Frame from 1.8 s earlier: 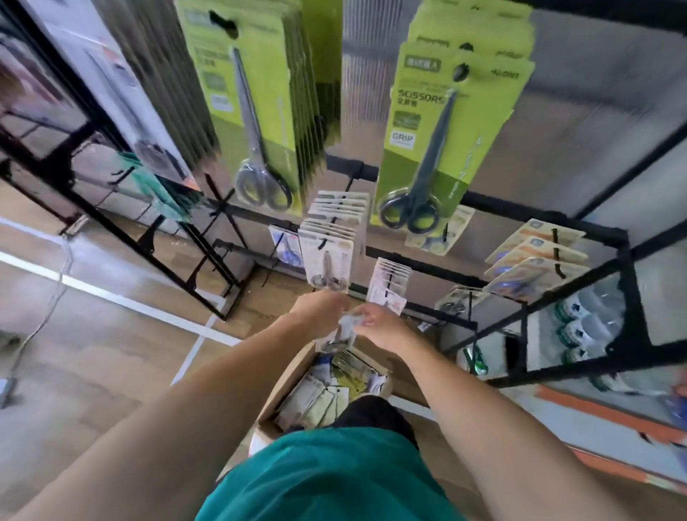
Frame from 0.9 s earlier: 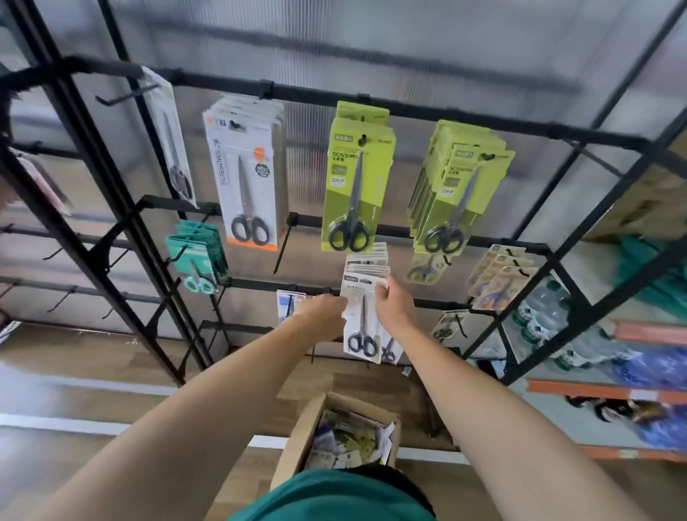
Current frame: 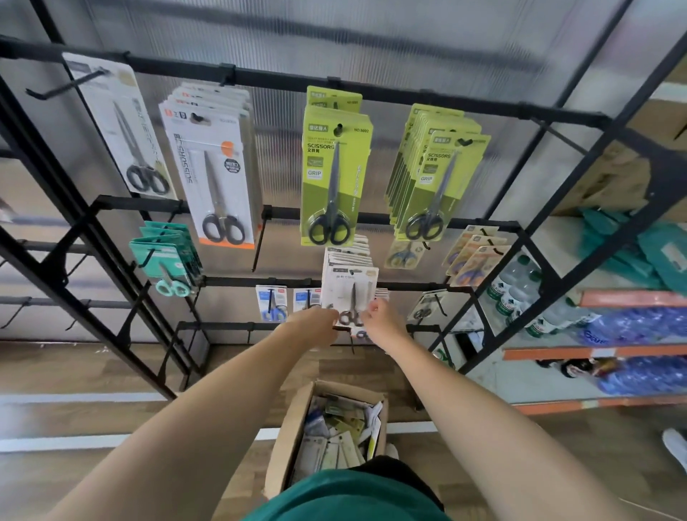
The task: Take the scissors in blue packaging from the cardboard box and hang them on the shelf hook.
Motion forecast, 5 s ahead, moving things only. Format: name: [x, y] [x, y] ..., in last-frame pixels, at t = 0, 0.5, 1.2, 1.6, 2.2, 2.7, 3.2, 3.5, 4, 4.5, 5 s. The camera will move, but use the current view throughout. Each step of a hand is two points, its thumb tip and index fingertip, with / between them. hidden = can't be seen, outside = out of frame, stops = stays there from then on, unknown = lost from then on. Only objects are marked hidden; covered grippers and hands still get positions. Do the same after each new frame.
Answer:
white pack of black scissors: [349, 295] [330, 296] [330, 296] hidden hidden hidden hidden hidden hidden hidden hidden
black-handled scissors: hidden hidden hidden hidden hidden hidden hidden hidden hidden [316, 473] [324, 459]
clear plastic blister cover: hidden hidden hidden hidden hidden hidden hidden hidden [343, 433] [352, 449] [335, 427]
white backing card: hidden hidden hidden hidden hidden hidden [323, 456] [329, 458] [330, 462] [326, 470] [326, 470]
left hand: [334, 330]/[333, 322] [325, 391]/[320, 369] [330, 461]/[325, 467] [328, 474]/[319, 473] [314, 454]/[309, 448] [310, 453]/[307, 434] [327, 464]/[314, 449] [333, 466]/[327, 444] [316, 460]/[307, 446] [319, 454]/[316, 450] [326, 440]/[324, 447]
right hand: [363, 310]/[367, 311] [350, 408]/[351, 391] [350, 456]/[345, 442] [344, 464]/[341, 450] [322, 453]/[321, 441] [315, 437]/[318, 419] [338, 443]/[340, 431] [337, 437]/[335, 432] [334, 429]/[347, 415] [338, 434]/[344, 428] [331, 414]/[334, 413]

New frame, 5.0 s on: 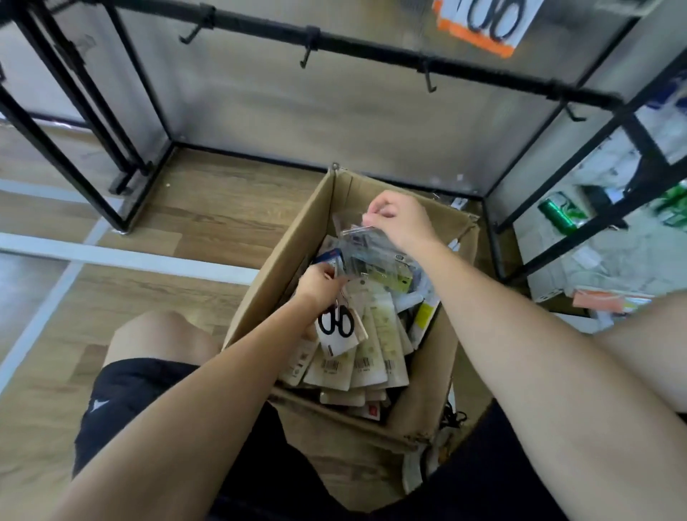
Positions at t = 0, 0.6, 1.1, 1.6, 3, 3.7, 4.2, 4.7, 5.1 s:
black-handled scissors: [335, 308] [313, 249] [271, 215] [247, 203] [261, 217] [282, 217] [255, 244] [293, 249] [293, 279]
clear plastic blister cover: [367, 247] [344, 211] [335, 175] [304, 193] [293, 215] [295, 208] [287, 219] [301, 229] [307, 253]
left hand: [344, 277]/[338, 286] [312, 218]/[310, 220] [271, 182]/[264, 192] [249, 161]/[256, 173] [292, 201]/[283, 198] [281, 209]/[252, 175] [281, 225]/[264, 214] [297, 223]/[295, 219] [300, 240]/[296, 240]
right hand: [362, 219]/[369, 217] [359, 190]/[361, 180] [340, 137]/[338, 116] [336, 169]/[333, 141] [344, 188]/[323, 178] [312, 210]/[300, 184] [316, 195]/[317, 173] [333, 222]/[327, 210] [333, 299]/[344, 279]

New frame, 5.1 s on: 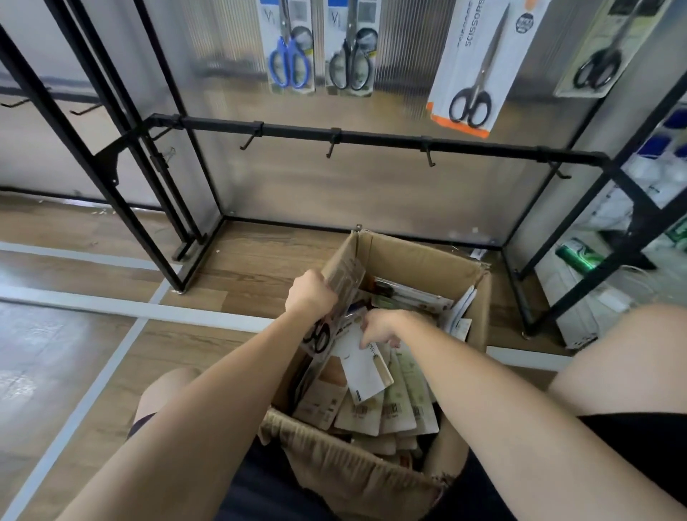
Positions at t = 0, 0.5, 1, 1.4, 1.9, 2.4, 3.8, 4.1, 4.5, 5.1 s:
black-handled scissors: [323, 325] [320, 355] [316, 352] [331, 293] [327, 270] [310, 284] [320, 309] [305, 314] [301, 311] [295, 310]
clear plastic blister cover: [335, 302] [333, 320] [332, 323] [330, 280] [323, 260] [310, 274] [328, 304] [313, 307] [313, 303] [305, 304]
white backing card: [362, 361] [347, 369] [341, 365] [366, 299] [365, 263] [350, 248] [379, 227] [373, 227] [392, 219] [378, 226]
left hand: [328, 291]/[325, 291] [324, 322]/[326, 316] [328, 324]/[327, 319] [329, 274]/[328, 270] [334, 268]/[320, 254] [315, 280]/[312, 262] [331, 267]/[343, 274] [329, 262]/[325, 284] [325, 263]/[333, 267] [321, 260]/[328, 262]
right hand: [359, 344]/[369, 326] [363, 346]/[369, 336] [350, 356]/[354, 347] [367, 274]/[361, 276] [362, 234]/[350, 235] [365, 239]/[362, 222] [393, 225]/[394, 228] [384, 230]/[381, 227] [398, 229]/[403, 221] [387, 236]/[394, 229]

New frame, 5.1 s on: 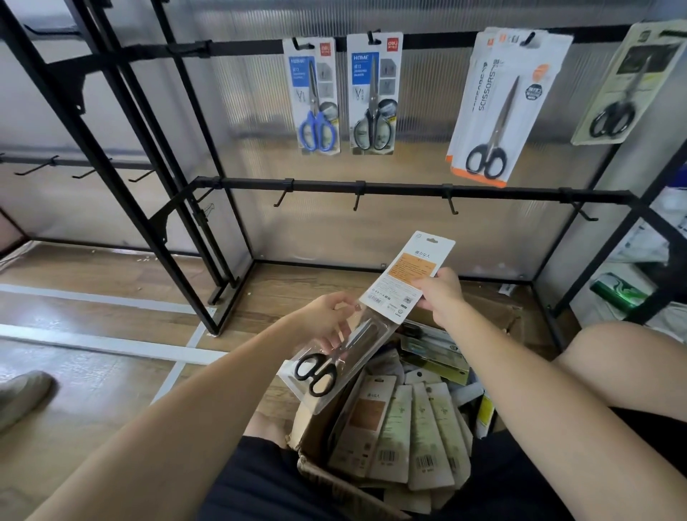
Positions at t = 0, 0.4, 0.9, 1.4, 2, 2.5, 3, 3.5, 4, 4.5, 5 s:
black-handled scissors: [330, 360] [332, 363] [342, 364] [342, 364] [350, 373] [355, 357] [362, 345] [369, 334] [364, 325] [349, 325] [372, 256]
clear plastic blister cover: [338, 353] [340, 357] [345, 359] [346, 359] [353, 373] [356, 356] [365, 340] [373, 329] [370, 319] [357, 315] [373, 246]
white backing card: [407, 277] [394, 280] [371, 273] [371, 272] [377, 285] [376, 301] [385, 296] [387, 295] [375, 309] [360, 310] [374, 240]
left hand: [352, 310]/[359, 311] [358, 303]/[357, 310] [347, 294]/[348, 301] [345, 296]/[348, 298] [358, 320]/[357, 305] [358, 324]/[363, 291] [382, 325]/[378, 298] [370, 317]/[362, 296] [366, 304]/[363, 310] [352, 300]/[346, 310] [349, 222]/[339, 214]
right hand: [414, 283]/[421, 275] [396, 283]/[403, 276] [370, 324]/[369, 302] [384, 320]/[371, 313] [383, 294]/[379, 293] [382, 278]/[390, 285] [361, 277]/[370, 289] [385, 278]/[388, 274] [402, 268]/[415, 258] [401, 276]/[398, 272] [389, 189]/[381, 192]

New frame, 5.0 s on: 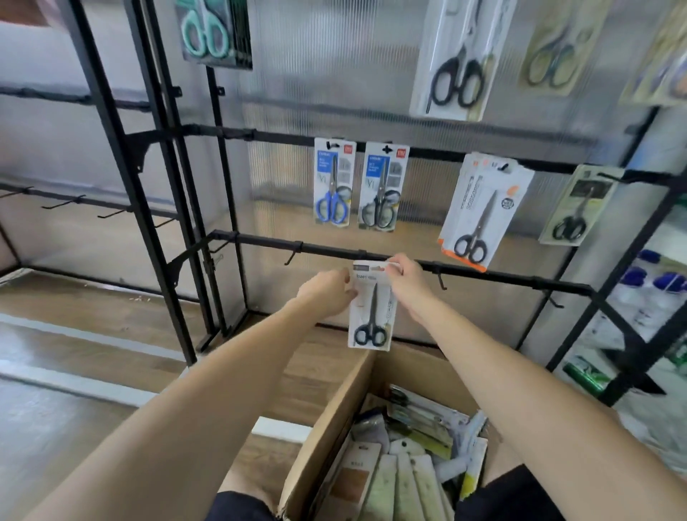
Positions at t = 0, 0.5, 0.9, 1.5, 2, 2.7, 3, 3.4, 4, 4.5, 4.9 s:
black-handled scissors: [371, 319] [405, 272] [434, 228] [455, 70] [445, 68] [448, 77] stops
clear plastic blister cover: [371, 309] [405, 262] [433, 218] [452, 65] [444, 62] [437, 103] stops
white backing card: [372, 304] [406, 256] [433, 210] [453, 54] [445, 53] [436, 103] stops
green pack of scissors: [381, 489] [381, 489] [381, 489] [381, 489] [381, 489] [381, 489] [381, 489] [381, 489] [381, 489] [377, 496] [381, 447]
green pack of scissors: [407, 489] [407, 489] [407, 489] [407, 489] [407, 489] [407, 489] [407, 489] [407, 489] [418, 474] [412, 486] [406, 457]
left hand: [356, 287]/[346, 279] [379, 197]/[373, 192] [425, 147]/[414, 157] outside outside [411, 327]/[405, 315] [404, 410]/[399, 402] [396, 452]/[383, 444] [385, 484]/[401, 456] [384, 481]/[392, 459] [385, 414]/[390, 413]
right hand: [392, 263]/[385, 265] [442, 193]/[434, 181] [484, 156]/[457, 141] outside outside [428, 346]/[430, 325] [425, 425]/[427, 410] [396, 477]/[400, 469] [418, 481]/[431, 455] [409, 458]/[419, 467] [411, 422]/[413, 435]

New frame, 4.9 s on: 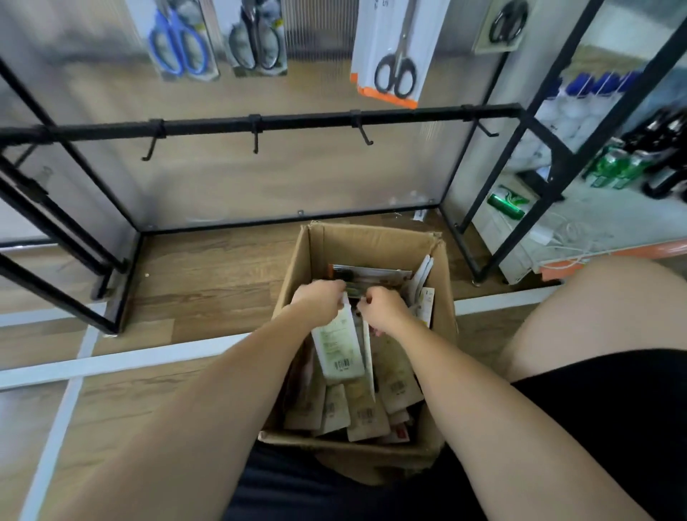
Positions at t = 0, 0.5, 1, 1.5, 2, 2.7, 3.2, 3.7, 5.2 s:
green pack of scissors: [337, 341] [345, 335] [312, 304] [310, 283] [341, 242] hidden hidden hidden hidden
green pack of scissors: [366, 349] [363, 355] [327, 302] [325, 282] [369, 205] hidden hidden hidden hidden
left hand: [334, 301]/[338, 298] [330, 289]/[334, 290] [293, 294]/[305, 292] [293, 274]/[307, 276] [322, 277]/[326, 278] unknown
right hand: [361, 300]/[366, 310] [349, 286]/[352, 279] [330, 285]/[327, 280] [328, 274]/[320, 269] [374, 267]/[362, 275] unknown

